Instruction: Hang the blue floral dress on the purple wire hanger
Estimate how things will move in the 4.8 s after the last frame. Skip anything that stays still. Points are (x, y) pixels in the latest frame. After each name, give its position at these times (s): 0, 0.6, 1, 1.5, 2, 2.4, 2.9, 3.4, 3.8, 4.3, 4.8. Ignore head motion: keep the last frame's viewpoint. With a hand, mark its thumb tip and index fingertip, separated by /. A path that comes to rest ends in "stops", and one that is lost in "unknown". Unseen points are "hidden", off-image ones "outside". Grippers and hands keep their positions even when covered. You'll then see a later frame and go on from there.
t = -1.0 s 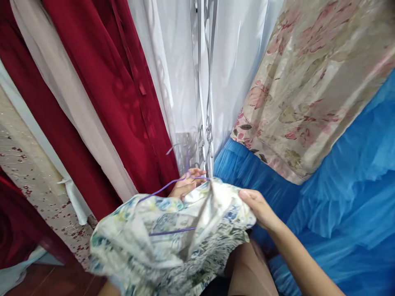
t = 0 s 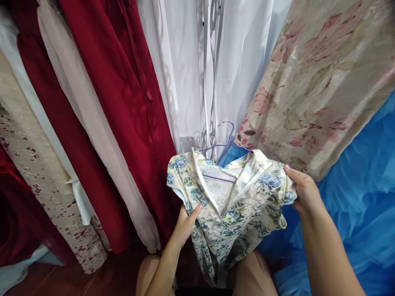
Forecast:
blue floral dress: (230, 210) (210, 213) (209, 208) (212, 210) (219, 202) (213, 201) (217, 207) (214, 186) (235, 212) (234, 255) (217, 241)
purple wire hanger: (227, 155) (214, 162) (220, 157) stops
left hand: (199, 203)/(196, 195) (186, 218)/(184, 212) (197, 230)/(194, 222) (194, 238)/(185, 231) (223, 242)/(227, 238) (224, 256)/(227, 257) (218, 172)/(220, 169) (164, 157)/(166, 161) (199, 197)/(199, 199) (233, 215)/(234, 217) (180, 225)/(176, 226)
right hand: (277, 165)/(273, 169) (273, 200)/(270, 196) (207, 220)/(209, 229) (229, 224)/(229, 237) (225, 225)/(220, 233) (226, 164)/(218, 167) (225, 175)/(219, 180) (216, 192)/(212, 199) (251, 217)/(247, 226) (225, 248)/(218, 240) (238, 209)/(235, 211)

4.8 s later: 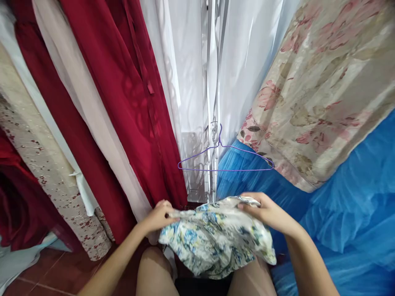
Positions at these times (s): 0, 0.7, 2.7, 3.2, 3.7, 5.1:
blue floral dress: (216, 237) (210, 206) (197, 207) (199, 209) (201, 210) (210, 200)
purple wire hanger: (222, 153) (222, 158) hidden hidden (209, 156) (209, 156)
left hand: (180, 220)/(176, 221) (188, 161)/(189, 159) unknown
right hand: (239, 207)/(236, 209) (238, 196)/(235, 172) (251, 286)/(228, 262) (228, 273)/(213, 262) (226, 230)/(224, 232) (213, 165)/(213, 171)

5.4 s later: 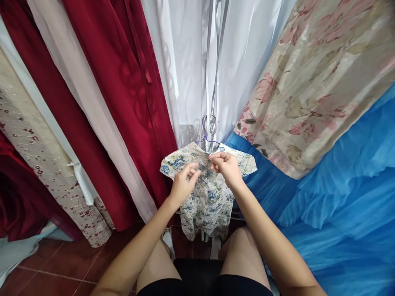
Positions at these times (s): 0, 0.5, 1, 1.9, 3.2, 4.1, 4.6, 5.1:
blue floral dress: (207, 191) (203, 176) (224, 190) (240, 215) (207, 189) (172, 228) (212, 197) (215, 189)
purple wire hanger: (206, 141) (206, 141) (206, 141) (206, 141) (210, 145) (194, 171) (219, 136) (217, 135)
left hand: (199, 173)/(200, 166) (156, 140)/(160, 143) (192, 186)/(191, 185) (213, 218)/(207, 221) (182, 149)/(181, 143) (214, 162)/(215, 159) (185, 181)/(187, 177) (193, 187)/(192, 181)
right hand: (210, 157)/(210, 160) (208, 174)/(211, 178) (225, 200)/(228, 204) (254, 182)/(256, 184) (243, 159)/(250, 165) (242, 178)/(239, 188) (266, 160)/(263, 164) (270, 155)/(267, 159)

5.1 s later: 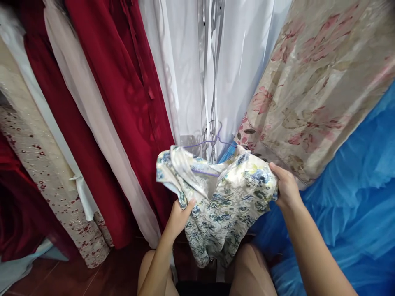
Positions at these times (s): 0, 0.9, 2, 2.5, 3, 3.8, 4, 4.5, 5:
blue floral dress: (217, 201) (209, 203) (215, 194) (219, 208) (219, 186) (232, 242) (228, 260) (215, 255) (211, 239)
purple wire hanger: (215, 149) (220, 155) stops
left hand: (194, 200)/(193, 193) (200, 216)/(197, 209) (217, 244)/(226, 230) (221, 167)/(224, 168) (170, 167)/(170, 173) (229, 209)/(235, 213) (217, 231)/(227, 227) (200, 246)/(203, 239) (171, 218)/(173, 216)
right hand: (270, 164)/(268, 168) (207, 217)/(209, 223) (229, 161)/(225, 165) (223, 167)/(225, 174) (218, 188)/(222, 195) (235, 223)/(222, 226) (226, 241)/(221, 237) (220, 264)/(215, 246) (235, 212)/(229, 210)

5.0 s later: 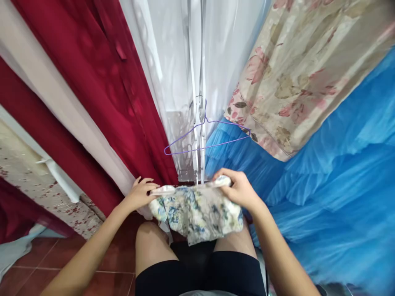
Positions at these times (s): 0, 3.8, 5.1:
blue floral dress: (197, 210) (185, 191) (197, 175)
right hand: (220, 186)/(214, 185) (211, 199)/(210, 201) (202, 203)/(203, 213)

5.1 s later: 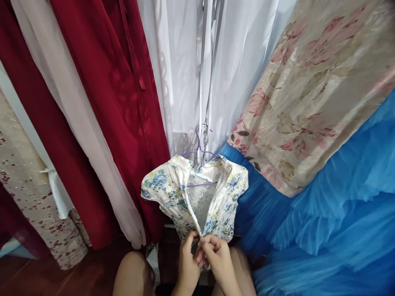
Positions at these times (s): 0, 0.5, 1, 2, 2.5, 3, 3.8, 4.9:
blue floral dress: (197, 201) (187, 204) (188, 212) (198, 212) (211, 262) (221, 245) (192, 213) (198, 208)
purple wire hanger: (199, 155) (199, 155) (199, 155) (199, 155) (199, 155) (199, 155) (199, 155) (179, 147)
right hand: (200, 236)/(200, 249) (195, 187)/(195, 197) (203, 162)/(200, 169) (216, 222)/(217, 236) (206, 263)/(200, 249) (244, 219)/(244, 223) (218, 166)/(220, 166) (222, 160)/(228, 171)

